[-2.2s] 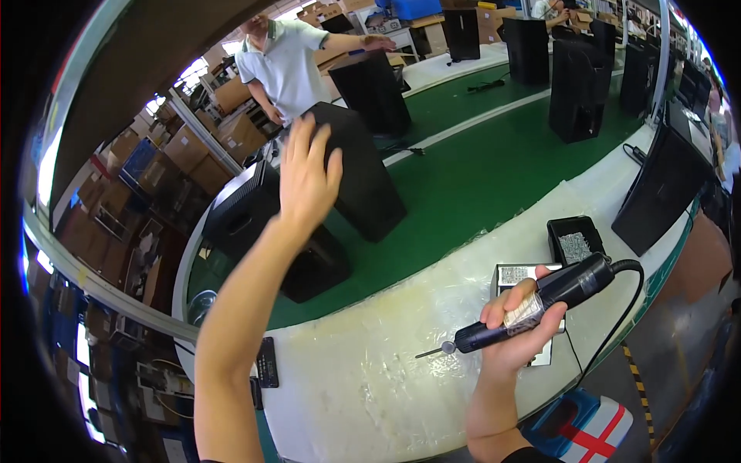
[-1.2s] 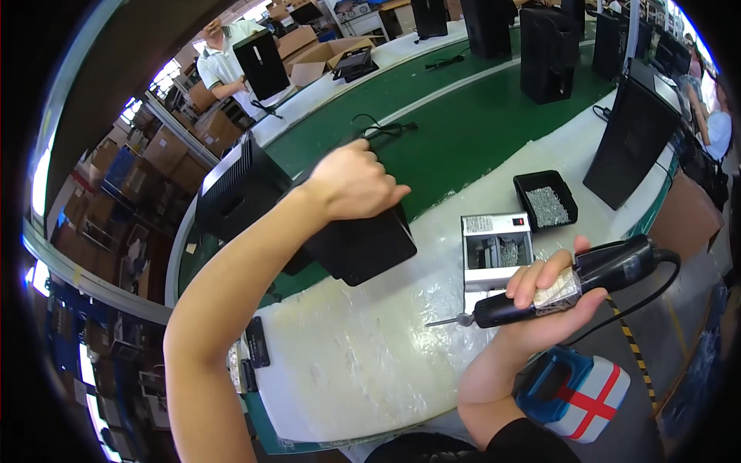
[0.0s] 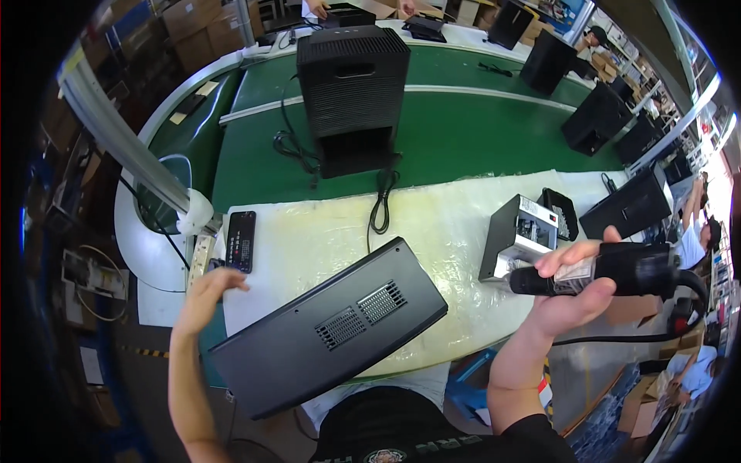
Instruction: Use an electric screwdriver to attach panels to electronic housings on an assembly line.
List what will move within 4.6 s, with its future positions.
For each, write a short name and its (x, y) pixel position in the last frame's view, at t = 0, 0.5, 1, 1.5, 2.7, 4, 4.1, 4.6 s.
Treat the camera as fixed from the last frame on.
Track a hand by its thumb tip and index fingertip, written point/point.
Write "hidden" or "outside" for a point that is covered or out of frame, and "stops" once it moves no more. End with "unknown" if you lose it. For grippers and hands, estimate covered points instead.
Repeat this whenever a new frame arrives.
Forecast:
black electric screwdriver: (593, 271) (492, 191) (457, 158) (591, 266) (475, 236) (385, 243) (382, 243) (356, 226)
black vented appliance housing: (331, 328) (344, 331) (343, 325) (335, 326) (378, 321) (374, 335) stops
left hand: (226, 275)/(246, 286) (372, 307)/(366, 252) (369, 306)/(363, 251) (292, 343)/(283, 298) (367, 324)/(342, 280) (364, 326)/(338, 287) (364, 327)/(338, 286) (277, 351)/(305, 342)
right hand: (613, 285)/(607, 223) (491, 208)/(489, 139) (399, 188)/(424, 146) (582, 256)/(595, 244) (533, 241)/(478, 165) (339, 283)/(368, 189) (336, 285)/(363, 190) (305, 280)/(337, 177)

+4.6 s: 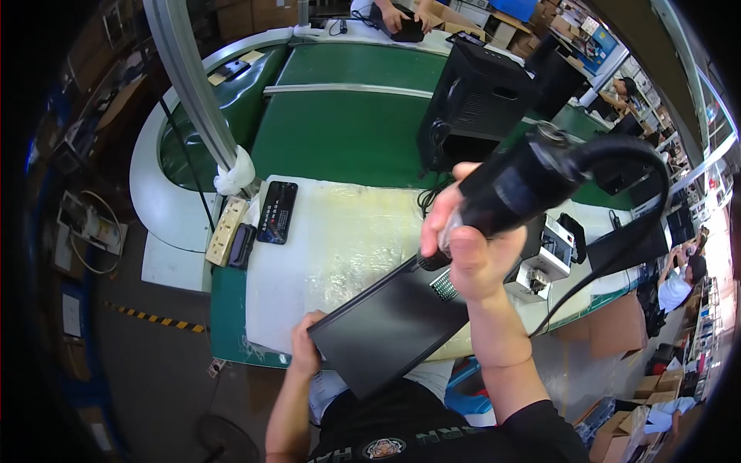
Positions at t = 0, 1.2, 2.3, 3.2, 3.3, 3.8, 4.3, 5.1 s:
black electric screwdriver: (498, 199) (694, 169) (658, 90) (594, 284) (589, 280) (616, 294) (525, 225) (467, 210)
black vented appliance housing: (396, 324) (496, 267) (494, 267) (406, 247) (440, 261) (411, 300) (391, 312) (379, 315)
left hand: (310, 327)/(334, 322) (537, 243)/(510, 172) (534, 245)/(510, 173) (335, 273)/(319, 243) (388, 240)/(379, 240) (413, 287)/(391, 254) (407, 303)/(381, 271) (373, 319)/(352, 282)
right hand: (465, 234)/(466, 159) (732, 175)/(702, 123) (667, 68)/(634, 69) (589, 277)/(598, 268) (585, 276)/(595, 264) (648, 305)/(633, 253) (560, 260)/(520, 164) (464, 250)/(450, 160)

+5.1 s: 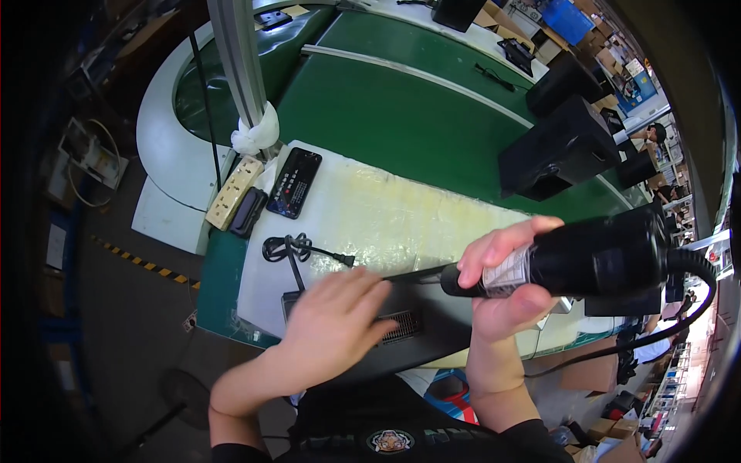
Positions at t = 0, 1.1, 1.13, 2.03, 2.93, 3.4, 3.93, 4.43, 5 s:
black electric screwdriver: (550, 262) (621, 345) (617, 339) (535, 277) (597, 333) (619, 365) (538, 320) (489, 270) (620, 375)
black vented appliance housing: (399, 324) (477, 285) (471, 284) (441, 298) (471, 277) (479, 284) (437, 307) (432, 305) (524, 220)
left hand: (390, 326)/(379, 284) (409, 316)/(381, 281) (408, 316)/(379, 282) (415, 314)/(387, 282) (385, 307)/(365, 270) (411, 311)/(386, 276) (415, 312)/(388, 280) (385, 332)/(380, 273) (486, 238)/(469, 229)
right hand: (548, 308)/(535, 196) (649, 363)/(651, 303) (649, 363)/(650, 294) (524, 328)/(516, 210) (598, 327)/(605, 321) (646, 400)/(658, 318) (508, 381)/(512, 234) (413, 321)/(445, 225) (632, 396)/(652, 356)

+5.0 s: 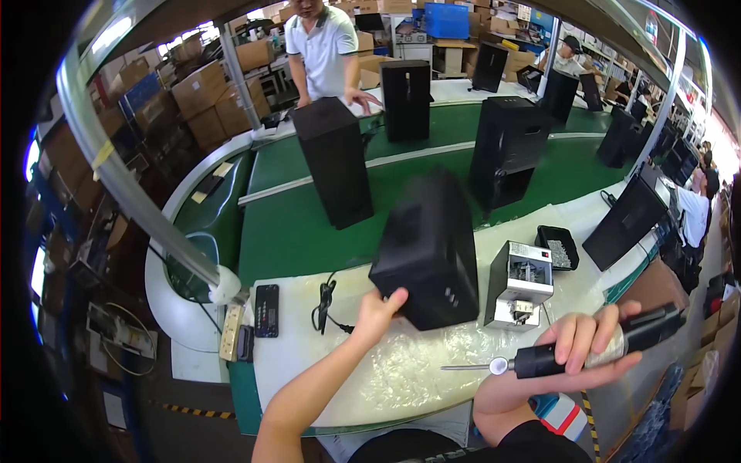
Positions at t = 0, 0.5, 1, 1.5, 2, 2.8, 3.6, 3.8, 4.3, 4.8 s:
black electric screwdriver: (596, 344) (567, 296) (567, 283) (571, 279) (590, 315) (530, 311) (472, 257) (485, 254) (569, 296) (419, 363)
black vented appliance housing: (428, 252) (459, 151) (473, 156) stops
black vented appliance housing: (333, 162) (333, 162) (338, 165) (318, 199) (344, 394) (376, 383) (373, 383) (372, 384) (386, 377) (397, 382)
left hand: (405, 287)/(401, 284) (440, 130)/(448, 151) (384, 94)/(374, 96) (343, 189)/(325, 192) (236, 385)/(257, 405) (387, 371)/(376, 323) (392, 375)/(382, 327) (382, 378)/(372, 329) (354, 387)/(332, 356) (375, 388)/(349, 352)
right hand: (637, 353)/(633, 293) (595, 305)/(585, 265) (594, 285)/(582, 255) (600, 283)/(593, 250) (583, 307)/(600, 291) (543, 336)/(557, 240) (425, 279)/(442, 233) (447, 283)/(471, 224) (561, 290)/(577, 274) (435, 416)/(438, 286)

